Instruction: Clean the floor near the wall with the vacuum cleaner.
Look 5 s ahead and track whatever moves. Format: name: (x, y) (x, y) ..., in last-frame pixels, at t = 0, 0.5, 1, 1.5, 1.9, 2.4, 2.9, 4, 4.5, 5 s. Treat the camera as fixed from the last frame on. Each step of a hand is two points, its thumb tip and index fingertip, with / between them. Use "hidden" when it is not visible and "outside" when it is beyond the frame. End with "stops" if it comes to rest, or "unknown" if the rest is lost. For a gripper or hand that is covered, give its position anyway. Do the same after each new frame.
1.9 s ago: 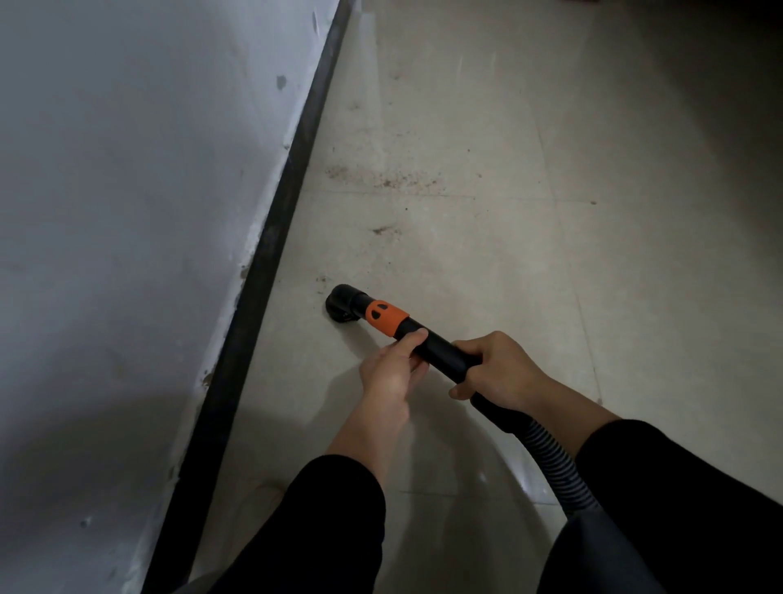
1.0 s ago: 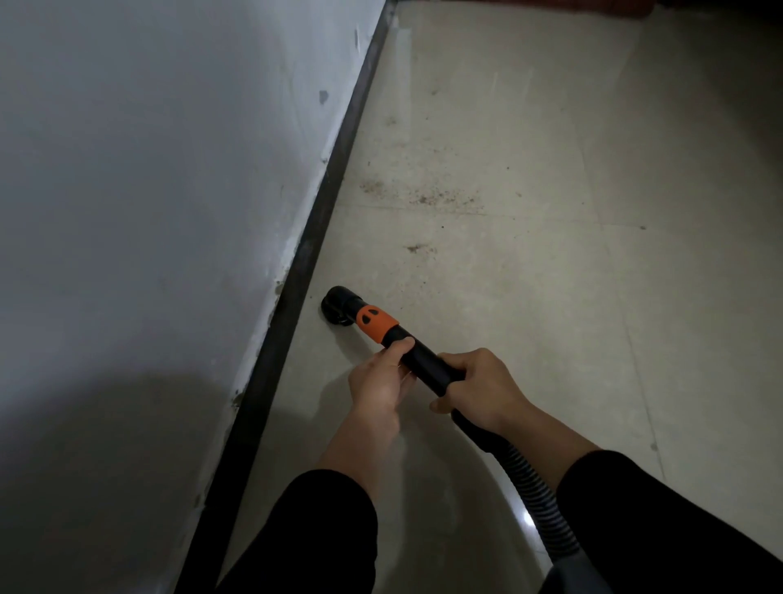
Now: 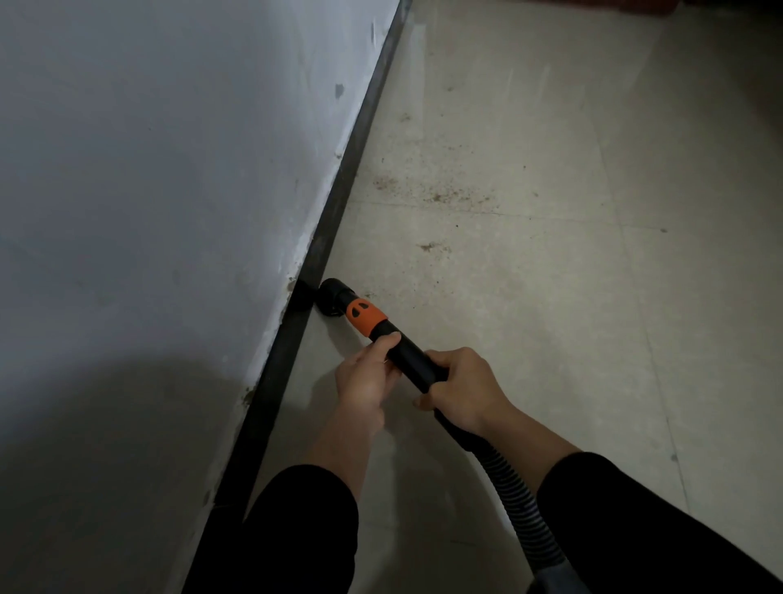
black and orange vacuum wand with hose: (405, 354) (426, 353) (452, 355) (489, 359) (529, 362) (562, 361) (540, 333) (529, 298) (518, 296) (524, 311)
left hand: (401, 337)/(396, 340) (418, 335)/(416, 337) (445, 338)/(442, 342) (484, 343)/(481, 349) (523, 345)/(517, 350) (561, 344)/(556, 348) (538, 318)/(533, 323) (530, 284)/(520, 288) (517, 280)/(507, 284) (520, 294)/(512, 301)
right hand: (420, 400)/(411, 376) (442, 395)/(438, 377) (468, 400)/(464, 380) (508, 407)/(501, 383) (546, 413)/(539, 391) (575, 412)/(571, 391) (547, 380)/(545, 360) (535, 346)/(531, 324) (527, 341)/(521, 321) (542, 359)/(531, 338)

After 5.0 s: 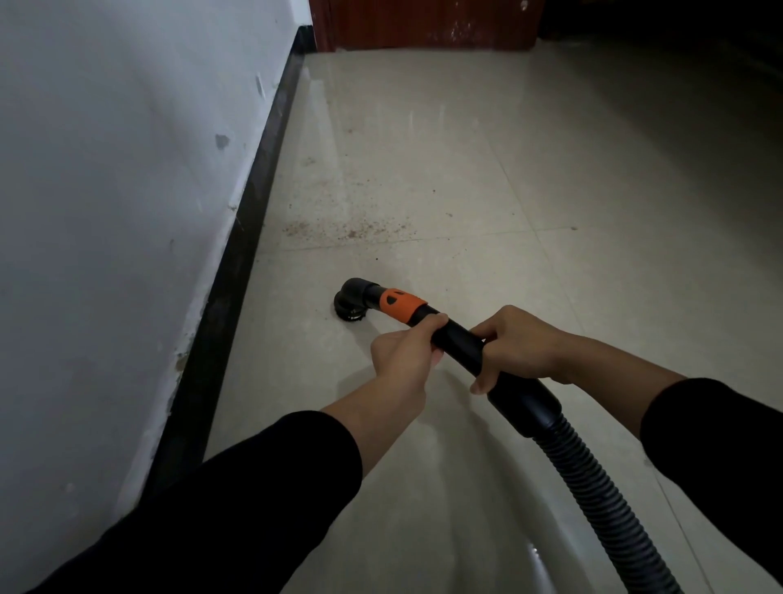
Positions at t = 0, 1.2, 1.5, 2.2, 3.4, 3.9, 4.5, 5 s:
black and orange vacuum wand with hose: (450, 337) (383, 348) (369, 348) (334, 344) (452, 342) (536, 348) (591, 359) (589, 350)
left hand: (443, 319)/(437, 329) (375, 331)/(367, 339) (361, 331)/(353, 339) (323, 327)/(315, 336) (443, 327)/(437, 333) (529, 331)/(520, 335) (584, 343)/(576, 348) (582, 334)/(575, 338)
right hand: (481, 389)/(465, 366) (408, 399)/(395, 372) (394, 398)/(383, 371) (358, 389)/(345, 365) (477, 401)/(465, 373) (559, 408)/(555, 378) (619, 429)/(603, 394) (617, 414)/(607, 387)

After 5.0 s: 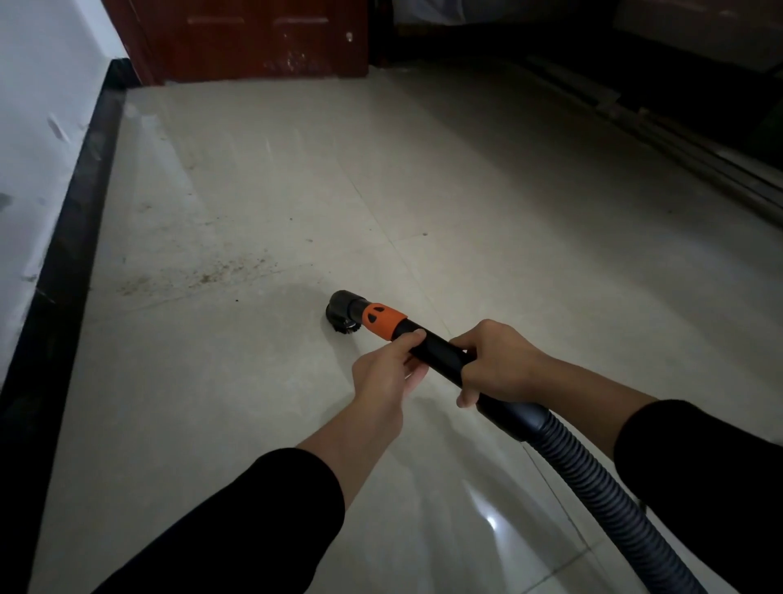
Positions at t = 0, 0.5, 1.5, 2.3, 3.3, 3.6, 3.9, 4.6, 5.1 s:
black and orange vacuum wand with hose: (431, 349) (401, 339) (426, 293) (384, 280) (363, 298) (357, 302) (357, 301) (365, 263) (374, 248)
left hand: (423, 336)/(420, 341) (392, 325)/(387, 330) (417, 278)/(408, 290) (381, 266)/(375, 277) (357, 285)/(353, 295) (351, 287)/(348, 298) (348, 287)/(344, 296) (359, 251)/(358, 258) (369, 237)/(366, 245)
right hand: (463, 402)/(451, 379) (427, 388)/(410, 362) (450, 326)/(433, 316) (401, 317)/(394, 305) (388, 338)/(373, 323) (384, 340)/(366, 324) (383, 338)/(363, 322) (380, 299)/(373, 285) (389, 279)/(380, 269)

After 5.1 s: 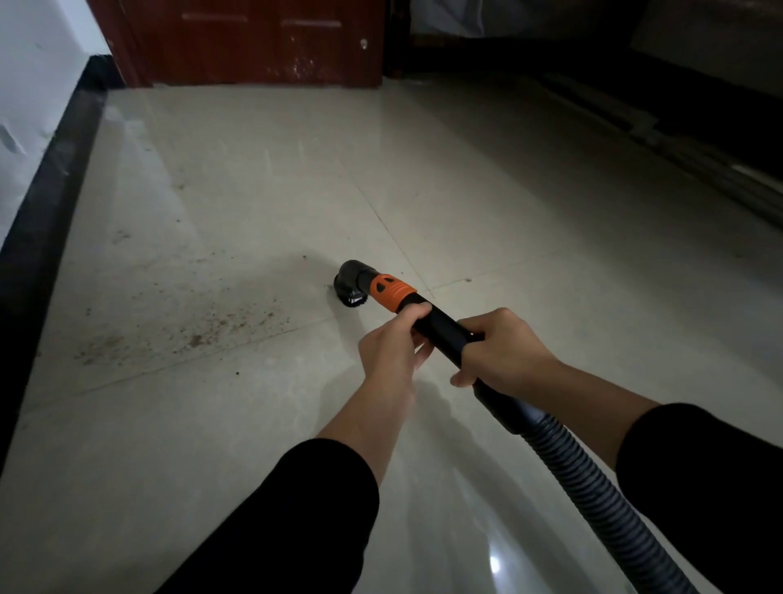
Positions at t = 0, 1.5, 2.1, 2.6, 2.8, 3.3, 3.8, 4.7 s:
black and orange vacuum wand with hose: (437, 326) (483, 322) (401, 338) (375, 353) (371, 359) (354, 376) (339, 396) (388, 429)
left hand: (428, 309)/(422, 318) (474, 305)/(468, 312) (392, 318)/(391, 326) (366, 334)/(364, 342) (361, 339)/(357, 348) (346, 354)/(342, 369) (331, 375)/(326, 389) (373, 408)/(371, 420)
right hand: (461, 373)/(446, 355) (509, 366)/(493, 348) (422, 389)/(416, 369) (403, 398)/(389, 382) (397, 410)/(384, 390) (385, 433)/(366, 408) (379, 455)/(352, 428) (441, 495)/(390, 460)

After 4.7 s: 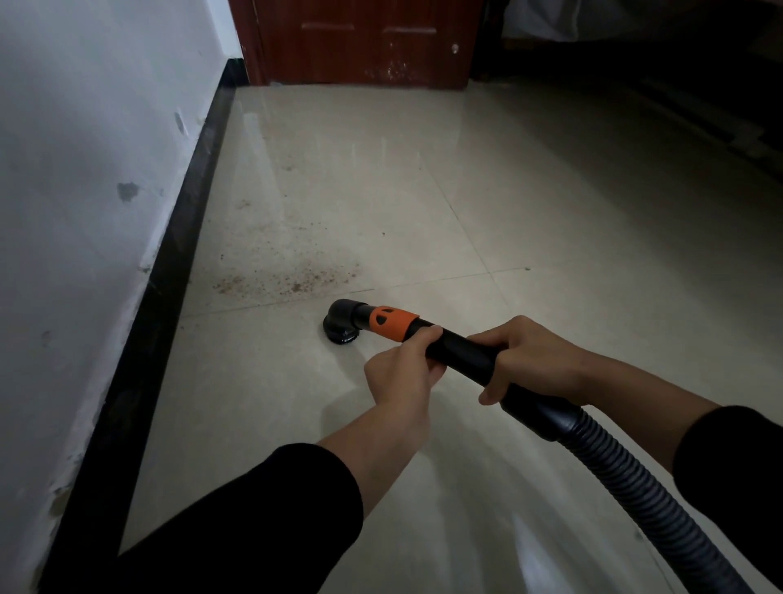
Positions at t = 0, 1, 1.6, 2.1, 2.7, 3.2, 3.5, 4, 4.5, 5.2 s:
black and orange vacuum wand with hose: (448, 347) (392, 324) (417, 306) (427, 289) (401, 287) (381, 294) (372, 300) (365, 313) (354, 324) (372, 346)
left hand: (438, 331)/(436, 341) (385, 309)/(378, 314) (411, 291)/(404, 296) (422, 275)/(416, 280) (396, 272)/(390, 280) (376, 280)/(371, 285) (367, 285)/(362, 291) (360, 300)/(354, 304) (348, 310)/(342, 316) (365, 330)/(361, 338)
right hand: (483, 397)/(448, 366) (417, 365)/(400, 345) (436, 344)/(424, 325) (441, 325)/(428, 305) (412, 324)/(399, 303) (393, 332)/(378, 310) (387, 339)/(371, 316) (385, 355)/(367, 334) (381, 368)/(359, 347) (406, 391)/(370, 363)

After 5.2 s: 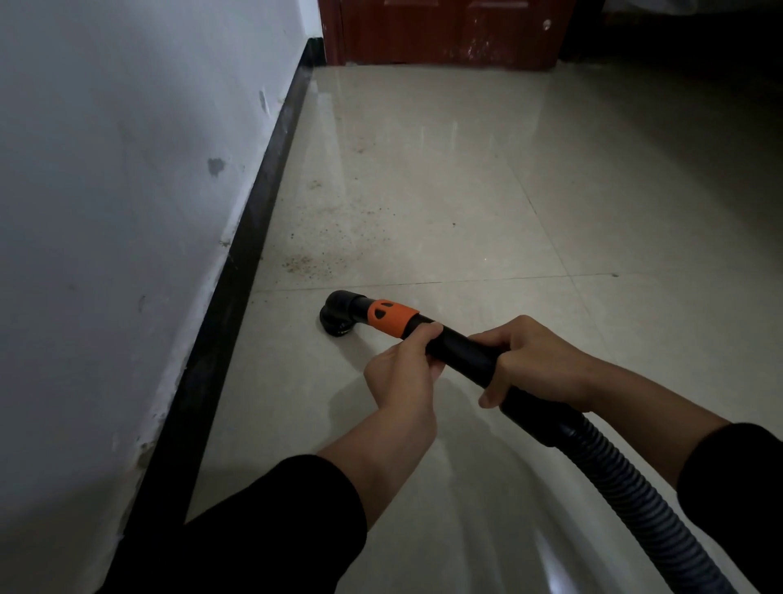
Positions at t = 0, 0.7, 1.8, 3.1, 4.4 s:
black and orange vacuum wand with hose: (448, 347) (456, 361) (354, 335) (338, 331) (390, 303)
left hand: (441, 329)/(437, 337) (447, 343)/(438, 351) (345, 320)/(340, 326) (330, 321)/(331, 318) (382, 292)/(380, 290)
right hand: (483, 400)/(445, 366) (495, 417)/(455, 380) (387, 375)/(356, 351) (366, 369)/(355, 355) (416, 338)/(403, 321)

